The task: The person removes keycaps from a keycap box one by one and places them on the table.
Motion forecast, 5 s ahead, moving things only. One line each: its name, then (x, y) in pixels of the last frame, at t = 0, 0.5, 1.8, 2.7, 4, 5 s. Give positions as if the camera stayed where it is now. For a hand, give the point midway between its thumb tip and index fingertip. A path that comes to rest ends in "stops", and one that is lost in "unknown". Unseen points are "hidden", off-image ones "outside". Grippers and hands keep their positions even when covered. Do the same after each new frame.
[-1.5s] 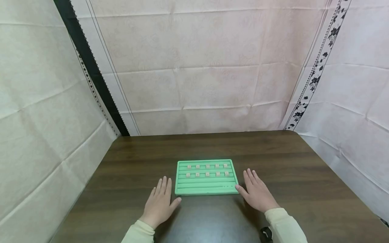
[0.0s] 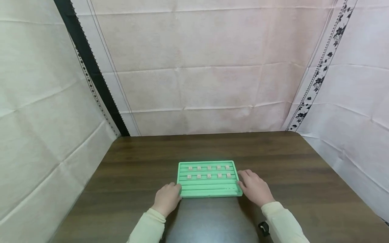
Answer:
small beige keycap: (229, 175) (229, 175) (227, 175) (241, 170) hidden (252, 177)
right hand: (237, 178) (230, 174) (225, 174) (239, 169) (248, 174) (220, 172)

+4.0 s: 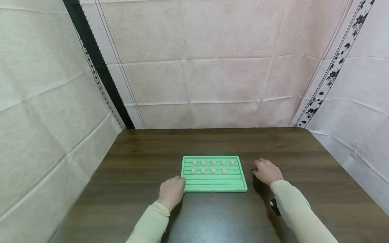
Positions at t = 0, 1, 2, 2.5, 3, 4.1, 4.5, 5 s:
small beige keycap: (224, 171) (224, 171) (223, 172) (223, 171) (234, 167) (263, 174) (263, 174) hidden
right hand: (253, 171) (224, 168) (220, 171) (222, 170) (231, 167) (260, 174) (260, 173) (251, 166)

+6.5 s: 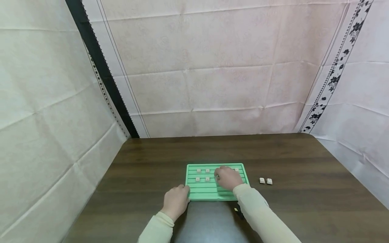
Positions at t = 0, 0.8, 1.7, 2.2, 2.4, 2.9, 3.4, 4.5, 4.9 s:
small beige keycap: (218, 178) (217, 179) (238, 172) (263, 173) (270, 175) (277, 180) stops
right hand: (215, 178) (215, 178) (234, 172) (259, 174) (266, 175) (274, 180) (274, 183) (249, 169) (224, 171)

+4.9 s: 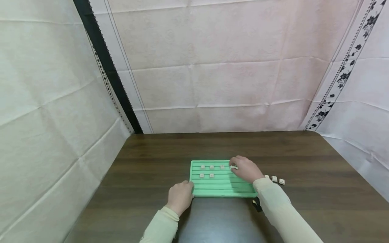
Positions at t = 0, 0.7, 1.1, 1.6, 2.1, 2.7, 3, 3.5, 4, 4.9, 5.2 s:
small beige keycap: (211, 175) (211, 175) (211, 175) (211, 175) (220, 171) (239, 166) (251, 166) (261, 175) stops
right hand: (228, 168) (209, 173) (208, 174) (209, 175) (216, 171) (235, 166) (248, 167) (258, 175) (258, 176) (244, 169) (232, 167)

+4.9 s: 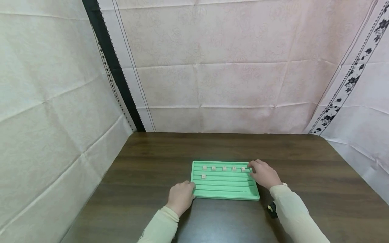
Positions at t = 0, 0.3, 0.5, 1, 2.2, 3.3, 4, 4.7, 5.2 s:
small beige keycap: (204, 176) (204, 176) (204, 176) (204, 176) (202, 177) (213, 168) (243, 162) (265, 173) (265, 174)
right hand: (247, 171) (235, 169) (227, 169) (212, 172) (200, 176) (209, 168) (238, 163) (261, 172) (262, 174)

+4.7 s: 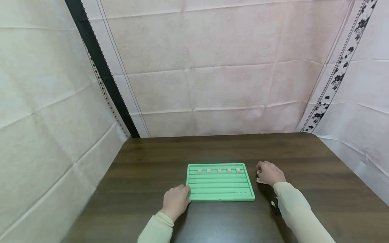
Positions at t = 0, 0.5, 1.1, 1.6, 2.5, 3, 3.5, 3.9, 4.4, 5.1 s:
small beige keycap: (238, 170) (238, 170) (238, 170) (238, 170) (237, 169) (237, 169) (246, 168) (258, 168) (268, 171) (267, 173)
right hand: (256, 172) (257, 174) (254, 168) (243, 163) (234, 170) (234, 169) (242, 167) (255, 168) (265, 171) (264, 173)

